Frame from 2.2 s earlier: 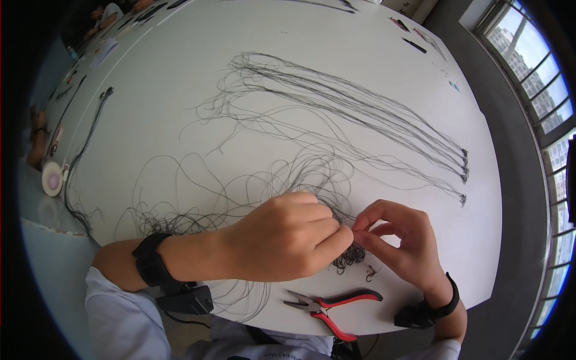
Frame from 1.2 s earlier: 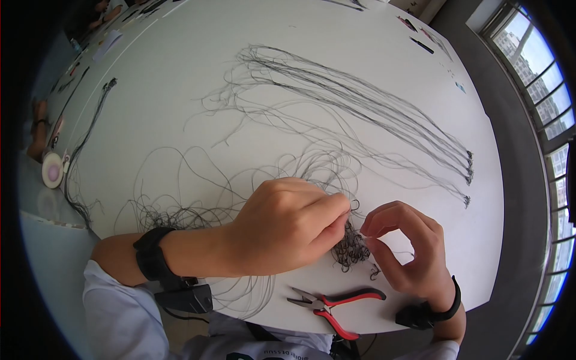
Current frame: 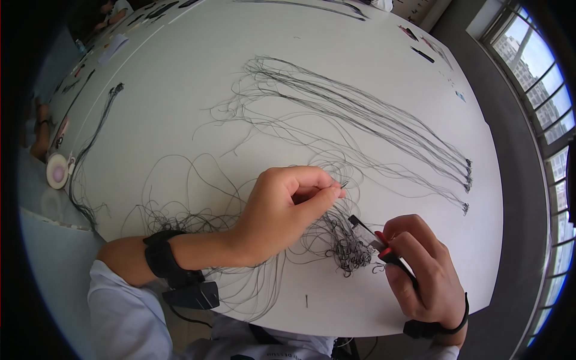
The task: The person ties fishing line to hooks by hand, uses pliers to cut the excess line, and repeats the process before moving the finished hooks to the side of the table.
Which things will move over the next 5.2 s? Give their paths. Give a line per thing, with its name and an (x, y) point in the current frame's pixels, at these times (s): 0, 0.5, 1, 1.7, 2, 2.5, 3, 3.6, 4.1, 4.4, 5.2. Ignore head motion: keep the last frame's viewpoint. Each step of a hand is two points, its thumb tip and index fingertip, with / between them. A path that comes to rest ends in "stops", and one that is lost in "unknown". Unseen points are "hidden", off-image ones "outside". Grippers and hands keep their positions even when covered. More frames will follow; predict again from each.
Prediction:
red and black pliers: (383, 247) (386, 219) (387, 218) (384, 218) (359, 263) (338, 280) stops
fishing hook with line: (344, 185) (351, 192) (352, 194) (352, 196) (349, 175) (372, 235) (435, 193) (479, 197) (473, 209) (465, 205) hidden
left hand: (335, 191)/(336, 198) (336, 205)/(338, 206) (337, 204)/(340, 206) (337, 201)/(337, 206) (332, 180)/(336, 186) (358, 227)/(359, 234) (317, 132)/(332, 138) (260, 94)/(270, 97) (253, 97)/(260, 87) (271, 104)/(278, 94) (338, 223)/(346, 216)
right hand: (375, 277)/(389, 255) (376, 235)/(395, 227) (379, 230)/(398, 237) (378, 228)/(394, 235) (359, 279)/(375, 268) (372, 249)/(390, 228) (435, 193)/(431, 196) (470, 193)/(469, 194) (468, 203)/(467, 201) (467, 203)/(468, 202) (399, 229)/(402, 226)

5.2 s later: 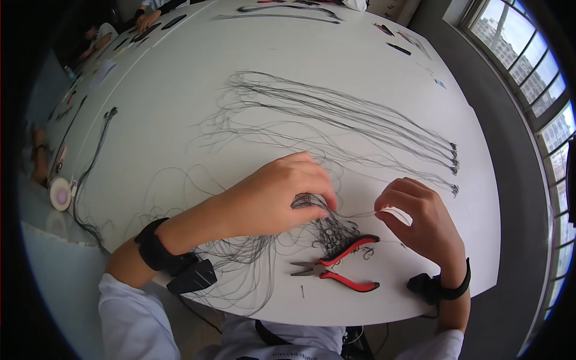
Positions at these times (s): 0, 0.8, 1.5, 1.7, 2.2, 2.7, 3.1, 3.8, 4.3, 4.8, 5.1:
fishing hook with line: hidden (317, 200) (343, 208) (338, 205) (343, 208) (354, 202) (362, 188) (414, 174) (371, 203) (371, 207) (423, 154)
left hand: (322, 213)/(328, 205) (311, 193)/(317, 187) (334, 215)/(329, 207) (331, 212)/(330, 208) (327, 213)/(329, 205) (323, 194)/(328, 183) (333, 193)/(336, 203) (339, 203)/(343, 224) (304, 140)/(316, 175) (340, 202)/(349, 200) (335, 202)/(346, 214)
right hand: (384, 215)/(385, 211) (330, 222)/(324, 216) (353, 207)/(347, 195) (348, 205)/(344, 191) (354, 209)/(352, 202) (362, 209)/(361, 203) (369, 191)/(374, 192) (451, 151)/(440, 171) (381, 213)/(387, 212) (380, 219)/(380, 214) (439, 152)/(435, 170)

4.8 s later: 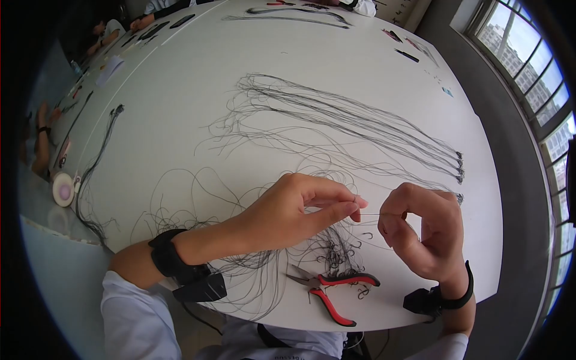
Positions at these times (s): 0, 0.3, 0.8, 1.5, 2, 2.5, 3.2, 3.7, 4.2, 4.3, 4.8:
fishing hook with line: (381, 217) (433, 166) (423, 167) (336, 235) (346, 233) (365, 230) (358, 217) (359, 206) (357, 203) (356, 202) (348, 192)
left hand: (350, 211)/(359, 208) (345, 211)/(355, 222) (328, 169)/(344, 195) (321, 154)/(346, 164) (348, 198)/(360, 200) (348, 233)/(360, 242) (347, 219)/(355, 228) (339, 211)/(348, 214) (338, 210)/(341, 213) (338, 209)/(341, 212) (332, 199)/(337, 201)
right hand: (389, 229)/(390, 224) (448, 165)/(444, 182) (427, 168)/(426, 177) (350, 255)/(356, 250) (354, 252)/(357, 244) (375, 230)/(375, 219) (370, 222)/(369, 213) (365, 210)/(361, 204) (365, 210)/(364, 206) (364, 212)/(363, 208) (362, 226)/(369, 217)

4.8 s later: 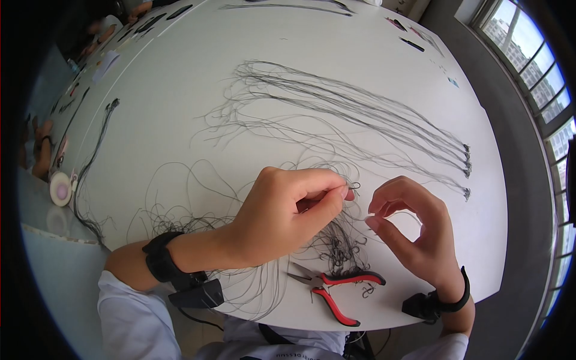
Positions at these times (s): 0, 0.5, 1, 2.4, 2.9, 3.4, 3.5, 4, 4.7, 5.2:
red and black pliers: (328, 287) (325, 287) (360, 271) (397, 194) (393, 195) (394, 192) (393, 192) (353, 246) (338, 250) (338, 250)
fishing hook with line: (355, 186) (343, 174) (339, 169) (348, 174) (348, 174) (353, 170) (353, 169) (335, 161) (373, 215) (456, 174)
left hand: (337, 194)/(343, 196) (331, 178)/(339, 185) (325, 171)/(339, 183) (334, 173)/(345, 196) (332, 175)/(348, 196) (337, 175)/(346, 198) (336, 174)/(345, 197) (323, 160)/(331, 181) (350, 195)/(352, 215) (269, 99)/(286, 106)
right hand: (370, 224)/(377, 214) (333, 311)/(352, 291) (374, 287)/(369, 270) (382, 206)/(401, 209) (379, 207)/(400, 209) (382, 202)/(400, 207) (381, 201)/(400, 207) (357, 259)/(365, 248) (379, 214)/(375, 215) (453, 171)/(453, 174)

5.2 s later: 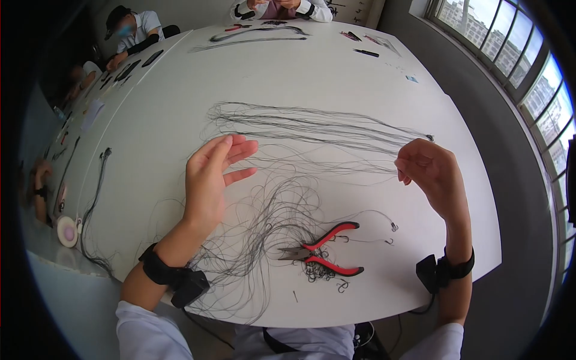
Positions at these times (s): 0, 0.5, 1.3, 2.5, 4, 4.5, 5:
fishing hook with line: (397, 164) (434, 162) (436, 177) hidden hidden hidden hidden
left hand: (229, 138)/(244, 140) (206, 135)/(218, 139) (226, 144)/(232, 136) (247, 168)/(256, 150) (256, 161)/(256, 149) unknown
right hand: (399, 162)/(400, 164) (434, 161)/(434, 164) (439, 174)/(439, 175) (420, 170)/(424, 166) (419, 171)/(425, 168) unknown

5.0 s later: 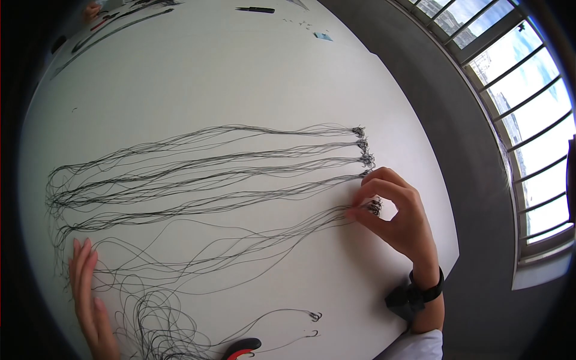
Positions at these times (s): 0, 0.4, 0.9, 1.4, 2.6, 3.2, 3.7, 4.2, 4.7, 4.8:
fishing hook with line: (313, 333) (313, 333) (313, 333) (293, 333) outside outside (226, 356) (217, 347) (210, 351) (194, 343)
left hand: (96, 293)/(92, 254) (95, 293)/(92, 252) (114, 321)/(111, 308) (158, 354)/(159, 351) outside outside outside outside (108, 352)/outside outside
right hand: (351, 213)/(359, 206) (351, 210)/(362, 203) (299, 313)/(296, 310) (295, 350)/(294, 354) outside outside outside (228, 355)/(223, 349) outside/(215, 351) outside/(202, 348)

